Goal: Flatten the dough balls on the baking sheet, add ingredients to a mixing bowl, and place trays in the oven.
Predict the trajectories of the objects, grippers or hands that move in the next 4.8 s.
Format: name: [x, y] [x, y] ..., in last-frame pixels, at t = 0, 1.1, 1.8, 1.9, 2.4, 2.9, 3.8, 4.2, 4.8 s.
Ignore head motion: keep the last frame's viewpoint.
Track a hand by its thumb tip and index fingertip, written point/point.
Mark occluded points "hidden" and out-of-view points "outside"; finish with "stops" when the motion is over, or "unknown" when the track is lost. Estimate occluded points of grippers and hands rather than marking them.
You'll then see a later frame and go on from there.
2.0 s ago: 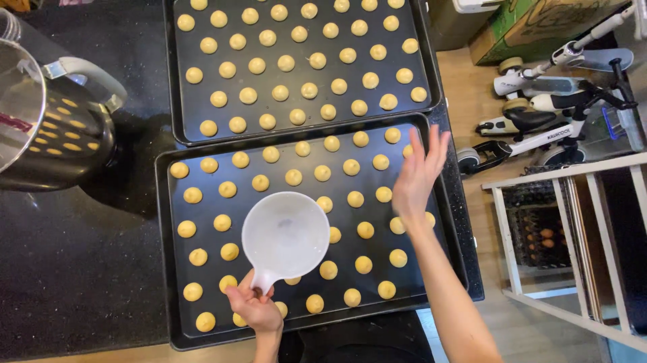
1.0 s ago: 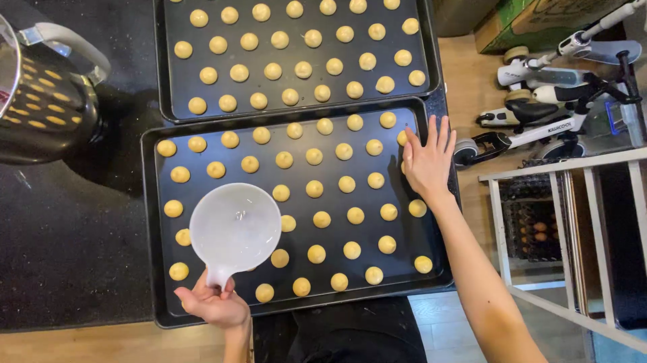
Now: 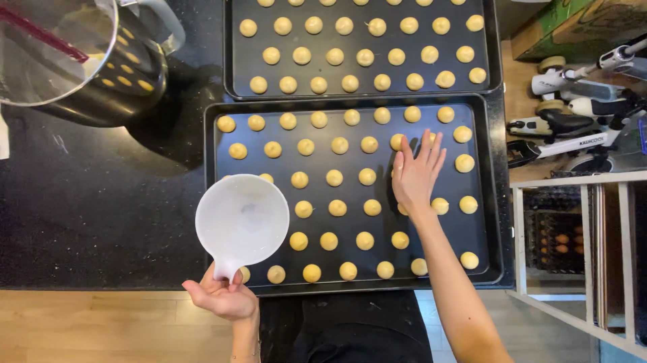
white plastic measuring cup: [243, 221] [177, 218] [168, 218] [151, 220] [128, 216] [122, 217] [122, 220] [130, 219] [144, 220]
left hand: [181, 284]/[237, 259] [105, 280]/[173, 258] [90, 272]/[160, 254] [72, 277]/[143, 253] [46, 273]/[122, 251] [40, 272]/[117, 256] [39, 276]/[115, 253] [46, 273]/[123, 253] [59, 273]/[136, 266]
right hand: [399, 155]/[404, 138] [315, 147]/[319, 128] [284, 143]/[289, 122] [293, 139]/[298, 121] [257, 157]/[261, 134] [228, 158]/[231, 134] [226, 185]/[228, 159] [248, 182]/[258, 157] [282, 175]/[291, 158]

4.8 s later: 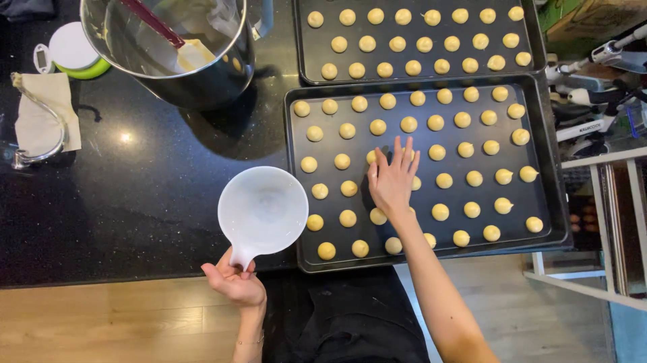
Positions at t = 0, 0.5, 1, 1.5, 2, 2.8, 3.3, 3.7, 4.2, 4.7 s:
white plastic measuring cup: [263, 212] [330, 210] [336, 217] [327, 219] [348, 221] [395, 215] [408, 216] [424, 217] [444, 219] [392, 225]
left hand: [201, 264]/[256, 256] [275, 257]/[310, 241] [286, 270]/[325, 250] [283, 278]/[320, 260] [304, 276]/[340, 258] [356, 266]/[385, 252] [372, 266]/[398, 246] [385, 262]/[412, 261] [401, 260]/[423, 244] [364, 286]/[386, 260]
right hand: [373, 165]/[378, 149] [407, 225]/[373, 185] [429, 171]/[425, 153] [443, 172]/[447, 152] [461, 172]/[464, 155] [515, 163]/[516, 146] [540, 146]/[542, 131] outside/[643, 153] [590, 180]/[575, 164] [549, 172]/[549, 156]

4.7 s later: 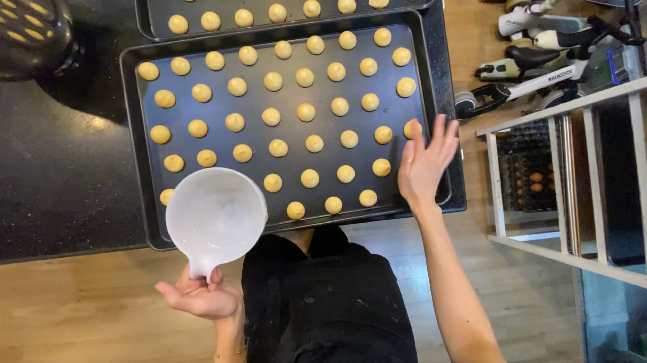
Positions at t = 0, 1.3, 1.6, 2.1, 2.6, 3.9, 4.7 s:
white plastic measuring cup: [215, 216] [115, 220] [135, 222] [107, 225] [45, 229] [48, 231] [78, 227]
left hand: [155, 288]/[209, 254] [30, 296]/[114, 259] [45, 282]/[124, 257] [6, 286]/[92, 263] outside/[42, 270] outside/[43, 261] outside/[69, 260]
right hand: [406, 142]/[410, 123] [311, 164]/[318, 143] [180, 249]/[206, 174] [269, 158]/[276, 137] [268, 154]/[275, 135] [194, 168]/[198, 148] [155, 216]/[165, 187]

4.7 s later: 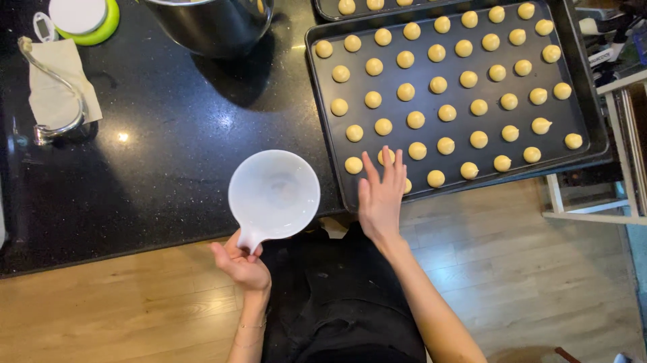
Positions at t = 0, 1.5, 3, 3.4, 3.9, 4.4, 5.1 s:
white plastic measuring cup: [274, 196] [319, 192] [442, 181] [473, 181] [507, 172] [495, 170] [420, 170]
left hand: [210, 246]/[260, 227] [263, 242]/[306, 225] [407, 233]/[432, 226] [436, 228]/[455, 210] [464, 203]/[477, 202] [446, 204]/[467, 195] [388, 230]/[415, 216]
right hand: [359, 181]/[361, 156] [443, 160]/[444, 145] [526, 151]/[525, 133] [571, 138]/[571, 123] outside [636, 143]/[612, 129] [544, 159]/[540, 142]

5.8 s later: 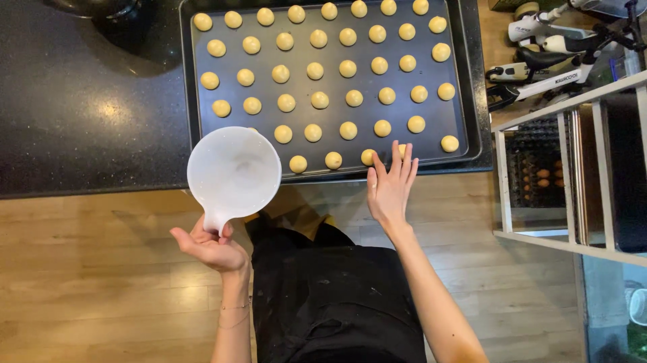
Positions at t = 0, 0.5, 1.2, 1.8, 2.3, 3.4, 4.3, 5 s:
white plastic measuring cup: [234, 173] [206, 170] [199, 176] [160, 175] [165, 175] outside outside outside
left hand: [169, 234]/[228, 218] [138, 231]/[199, 217] [113, 202]/[168, 213] [71, 208]/[136, 222] [74, 208]/[142, 200] outside outside outside
right hand: [369, 170]/[373, 154] [342, 176]/[350, 159] [154, 224]/[175, 181] [304, 196]/[319, 182] [274, 201]/[290, 186] outside outside outside

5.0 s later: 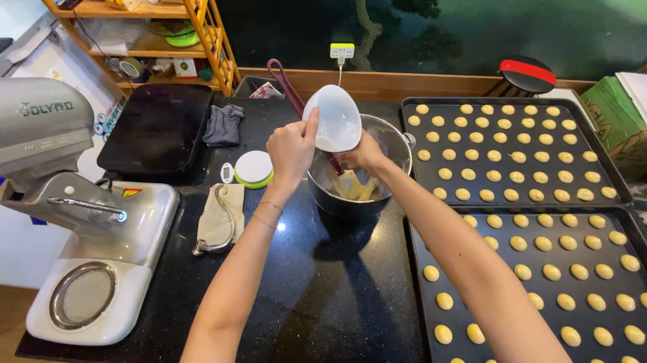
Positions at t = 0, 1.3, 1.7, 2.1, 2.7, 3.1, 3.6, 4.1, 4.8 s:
white plastic measuring cup: [334, 119] [335, 117] [330, 113] [334, 109] [364, 117] [362, 115] [354, 116] [383, 205] [282, 305]
metal dough hook: [229, 218] [229, 218] [229, 218] [229, 218] [229, 218] [229, 218] [229, 218] [229, 218] [216, 220]
left hand: [317, 111]/[311, 139] [343, 128]/[319, 145] [334, 122]/[312, 142] [321, 117]/[323, 134] [364, 146]/[366, 150] [351, 146]/[359, 153] [355, 154]/[350, 153] [236, 226]/[237, 209] [196, 240]/[198, 242]
right hand: [342, 151]/[343, 135] [344, 150]/[347, 148] [340, 144]/[339, 152] [353, 126]/[335, 138] [394, 114]/[393, 82] [392, 118]/[383, 78] [380, 122]/[364, 94] [416, 204]/[405, 195] [254, 229]/[252, 223]

